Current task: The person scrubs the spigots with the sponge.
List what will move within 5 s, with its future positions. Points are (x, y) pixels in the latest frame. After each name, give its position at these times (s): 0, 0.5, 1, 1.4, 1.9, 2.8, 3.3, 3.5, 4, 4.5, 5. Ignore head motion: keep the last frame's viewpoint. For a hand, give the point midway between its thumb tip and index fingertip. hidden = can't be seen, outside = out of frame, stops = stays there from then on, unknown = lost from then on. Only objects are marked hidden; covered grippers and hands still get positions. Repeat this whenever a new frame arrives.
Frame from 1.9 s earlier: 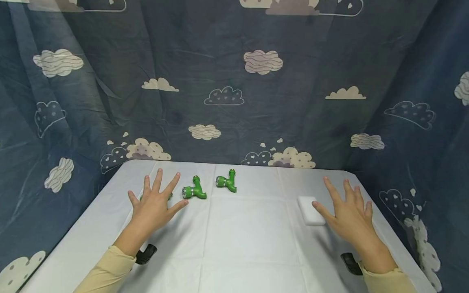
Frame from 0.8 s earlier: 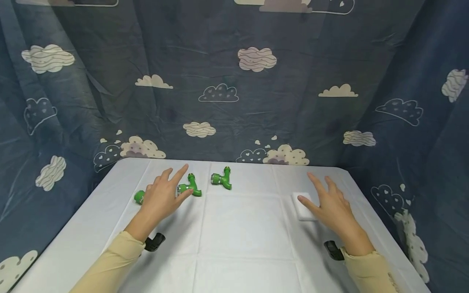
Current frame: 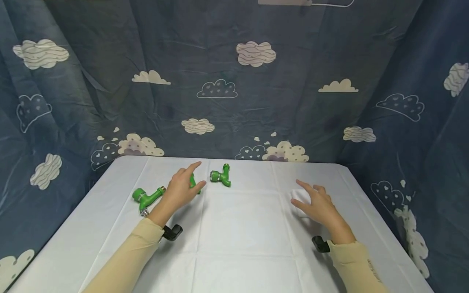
white sponge: hidden hidden hidden hidden (301, 197) hidden hidden hidden (280, 175) (251, 181) (249, 182)
green spigot: (222, 177) (222, 177) (222, 177) (222, 177) (222, 177) (223, 176) (220, 173) (221, 173) (221, 178) (227, 183) (231, 185)
left hand: (210, 171) (214, 169) (219, 169) (224, 167) (225, 169) (226, 173) (228, 170) (228, 168) (224, 171) (230, 174) (234, 176)
right hand: (301, 190) (300, 192) (300, 196) (302, 196) (304, 192) (302, 187) (299, 183) (295, 180) (278, 176) (250, 188) (248, 189)

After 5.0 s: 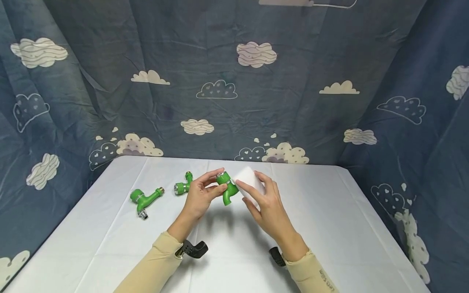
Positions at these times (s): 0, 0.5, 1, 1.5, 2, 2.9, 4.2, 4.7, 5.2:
white sponge: (248, 184) (266, 179) (242, 184) (253, 181) (269, 173) (257, 178) (256, 185) (248, 180) (250, 178)
green spigot: (229, 187) (230, 188) (227, 188) (230, 189) (229, 186) (224, 185) (225, 188) (229, 192) (234, 198)
left hand: (233, 177) (231, 177) (231, 177) (233, 179) (229, 176) (226, 174) (226, 176) (234, 181) (238, 187)
right hand: (247, 191) (264, 182) (243, 192) (252, 188) (268, 178) (257, 184) (263, 180) (251, 186) (253, 185)

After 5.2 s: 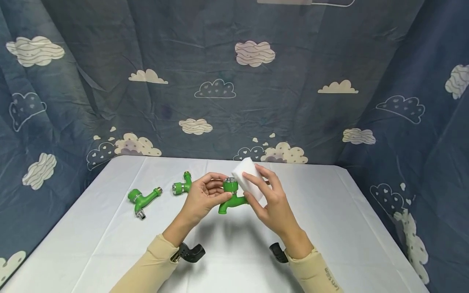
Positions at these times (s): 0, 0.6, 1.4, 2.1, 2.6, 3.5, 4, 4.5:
white sponge: (248, 177) (242, 181) (240, 186) (257, 179) (250, 178) (262, 176) (262, 174) (242, 182)
green spigot: (232, 198) (230, 197) (219, 176) (227, 183) (221, 172) (229, 179) (228, 178) (232, 192)
left hand: (236, 186) (235, 186) (220, 173) (225, 180) (219, 176) (229, 178) (229, 178) (237, 185)
right hand: (251, 185) (246, 189) (243, 194) (258, 184) (252, 185) (261, 181) (263, 176) (245, 187)

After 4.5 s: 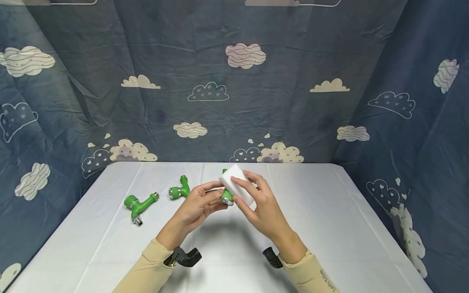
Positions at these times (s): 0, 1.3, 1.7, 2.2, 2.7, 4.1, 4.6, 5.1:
white sponge: (237, 183) (242, 183) (248, 180) (236, 183) (234, 183) (256, 177) (252, 174) (245, 179)
green spigot: (227, 194) (222, 190) (226, 188) (216, 174) (216, 180) (226, 182) (224, 179) (220, 189)
left hand: (232, 186) (230, 188) (231, 187) (220, 174) (225, 178) (226, 184) (225, 179) (221, 186)
right hand: (240, 188) (246, 187) (251, 184) (240, 191) (239, 190) (258, 179) (256, 178) (249, 185)

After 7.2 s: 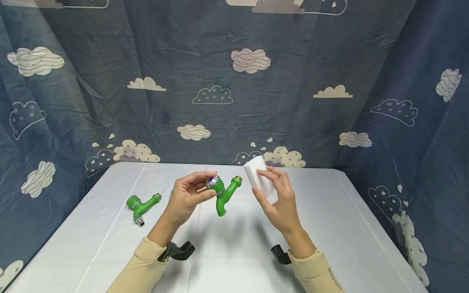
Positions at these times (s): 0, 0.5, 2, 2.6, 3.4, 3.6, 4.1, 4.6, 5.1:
white sponge: (259, 176) (237, 188) (250, 183) (265, 175) (264, 176) (262, 177) (261, 178) (256, 180) (254, 181)
green spigot: (224, 193) (212, 196) hidden (223, 173) (235, 180) (234, 182) (226, 181) stops
green spigot: (179, 192) (179, 192) (179, 192) (179, 192) (179, 192) (179, 192) (179, 192) (187, 194) (193, 187)
left hand: (223, 183) (226, 186) (210, 174) (220, 170) (224, 178) (225, 178) (210, 169) (194, 191) (200, 187)
right hand: (261, 181) (243, 195) (255, 188) (270, 181) (268, 182) (267, 183) (266, 183) (261, 186) (259, 187)

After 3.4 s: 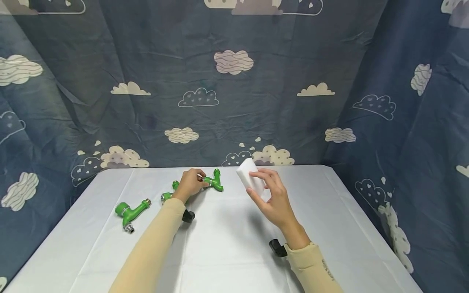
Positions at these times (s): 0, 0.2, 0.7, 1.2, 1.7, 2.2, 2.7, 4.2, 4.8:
white sponge: (251, 176) (249, 177) (248, 178) (243, 180) (241, 181) (232, 185) (219, 192) (224, 186) (228, 185)
green spigot: (214, 181) (212, 183) (203, 183) stops
green spigot: (169, 195) (169, 195) (169, 195) (167, 198) (172, 191) (176, 181) (160, 196) (154, 199) (145, 200)
left hand: (214, 180) (215, 180) (199, 171) (184, 193) (189, 189) (203, 182) (212, 190) (208, 191) (206, 193)
right hand: (255, 182) (254, 182) (253, 183) (248, 185) (247, 187) (237, 191) (224, 200) (232, 194) (233, 191)

